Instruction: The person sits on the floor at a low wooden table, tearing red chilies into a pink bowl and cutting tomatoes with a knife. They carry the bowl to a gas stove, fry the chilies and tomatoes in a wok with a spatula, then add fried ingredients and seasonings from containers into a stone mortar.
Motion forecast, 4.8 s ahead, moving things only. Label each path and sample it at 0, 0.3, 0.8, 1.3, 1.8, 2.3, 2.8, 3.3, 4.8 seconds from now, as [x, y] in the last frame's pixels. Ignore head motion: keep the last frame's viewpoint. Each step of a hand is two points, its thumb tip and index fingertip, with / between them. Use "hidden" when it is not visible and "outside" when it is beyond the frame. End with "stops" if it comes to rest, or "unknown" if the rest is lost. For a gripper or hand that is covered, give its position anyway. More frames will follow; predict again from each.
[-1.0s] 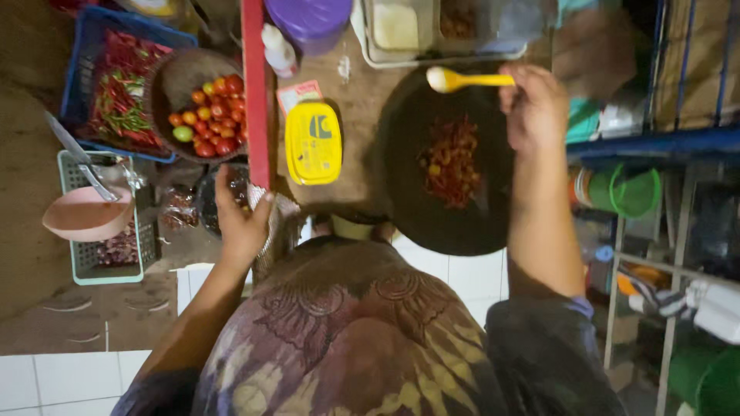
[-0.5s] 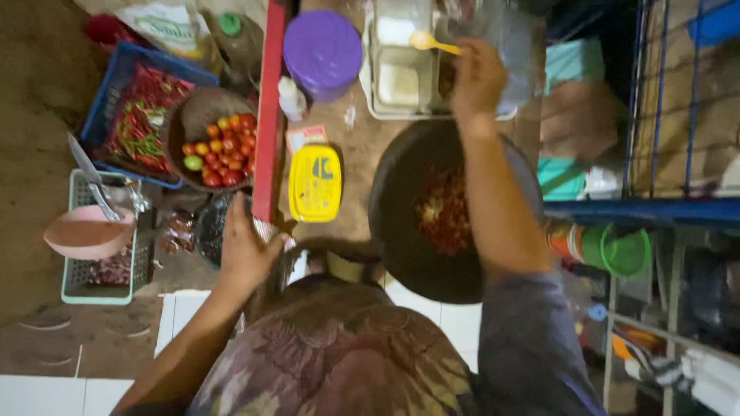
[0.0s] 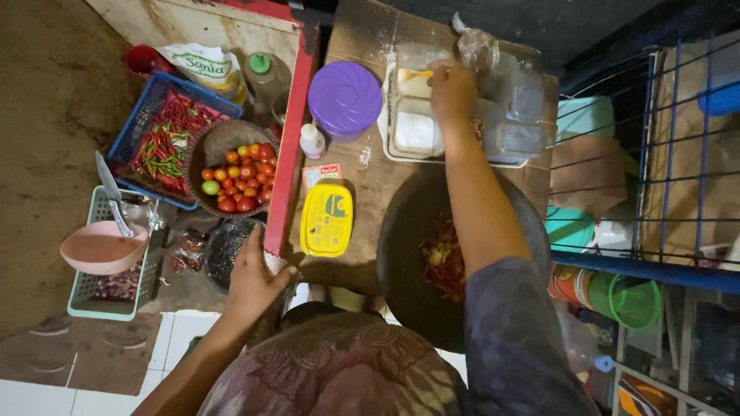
small yellow plastic spoon: [421, 74] [436, 74] [490, 164] [424, 134] [446, 138] [476, 214] [485, 242] [437, 116] hidden
left hand: [292, 271]/[253, 226] [293, 268]/[254, 223] [293, 265]/[256, 221] [291, 266]/[254, 221] [292, 263]/[254, 218] [286, 263]/[253, 218] [275, 261]/[237, 218] [279, 255]/[241, 214] [276, 259]/[243, 223]
right hand: [438, 63]/[431, 65] [465, 65]/[457, 68] [514, 173]/[510, 167] [435, 137]/[431, 132] [479, 141]/[472, 139] [517, 215]/[508, 214] [524, 240]/[515, 239] [479, 105]/[476, 99] [471, 236]/[469, 226]

